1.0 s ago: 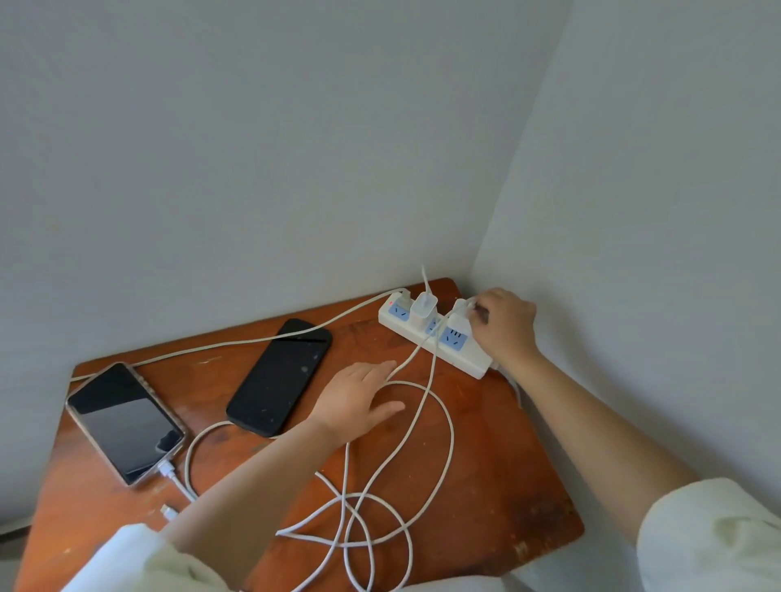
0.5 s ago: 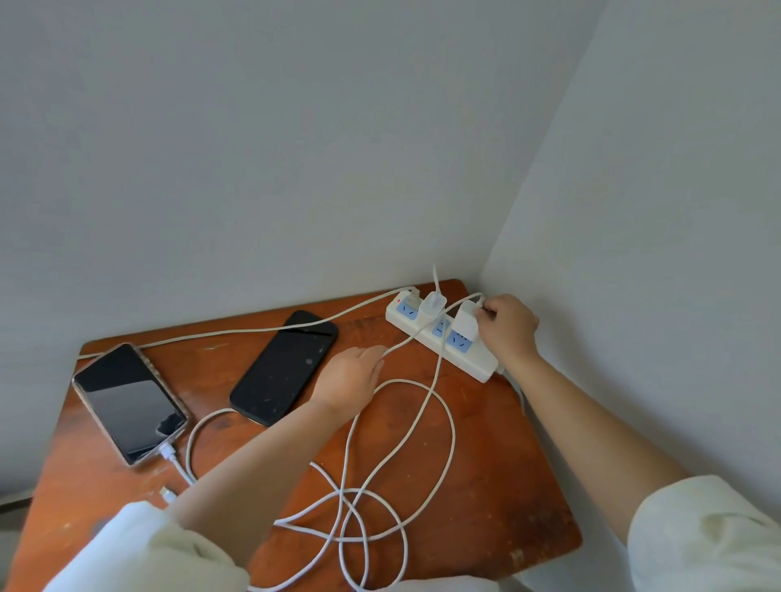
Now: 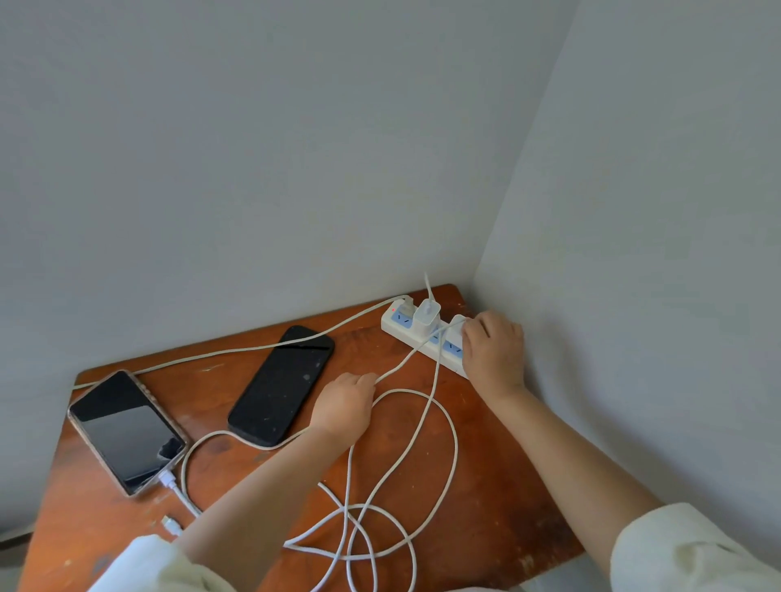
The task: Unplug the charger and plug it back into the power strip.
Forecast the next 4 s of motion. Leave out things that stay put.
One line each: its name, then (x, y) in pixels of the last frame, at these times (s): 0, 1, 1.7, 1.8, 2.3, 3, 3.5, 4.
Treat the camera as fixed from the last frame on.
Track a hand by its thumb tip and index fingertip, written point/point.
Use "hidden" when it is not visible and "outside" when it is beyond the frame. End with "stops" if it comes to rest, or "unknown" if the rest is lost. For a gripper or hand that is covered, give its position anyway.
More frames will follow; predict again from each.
left hand: (371, 385)/(376, 364) (371, 392)/(361, 360) (368, 392)/(360, 359) (368, 392)/(360, 359) (367, 392)/(359, 359) (367, 394)/(359, 360) (344, 424)/(350, 386) (141, 550)/(133, 512)
right hand: (463, 378)/(469, 352) (446, 356)/(457, 308) (448, 357)/(458, 311) (444, 357)/(453, 311) (446, 358)/(455, 311) (442, 365)/(455, 313) (454, 360)/(461, 316) (257, 543)/(266, 534)

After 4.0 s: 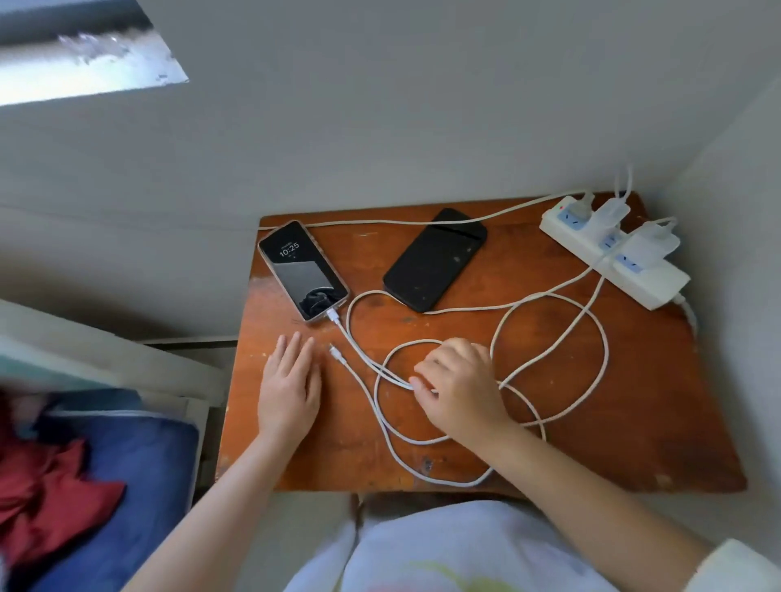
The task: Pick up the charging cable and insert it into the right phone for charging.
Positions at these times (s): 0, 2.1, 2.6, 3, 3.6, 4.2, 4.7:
black phone in a black case: (434, 260) hidden (446, 268) (420, 253) (418, 260) (428, 263) (424, 266)
white charging cable: (500, 391) (493, 385) (503, 385) (520, 371) (508, 375) (515, 377) (523, 374)
right hand: (410, 384)/(417, 379) (504, 311)/(504, 303) (526, 299)/(526, 289) (519, 272)/(518, 260) (499, 295)/(497, 293) (494, 267)/(489, 270) (505, 265)/(496, 269)

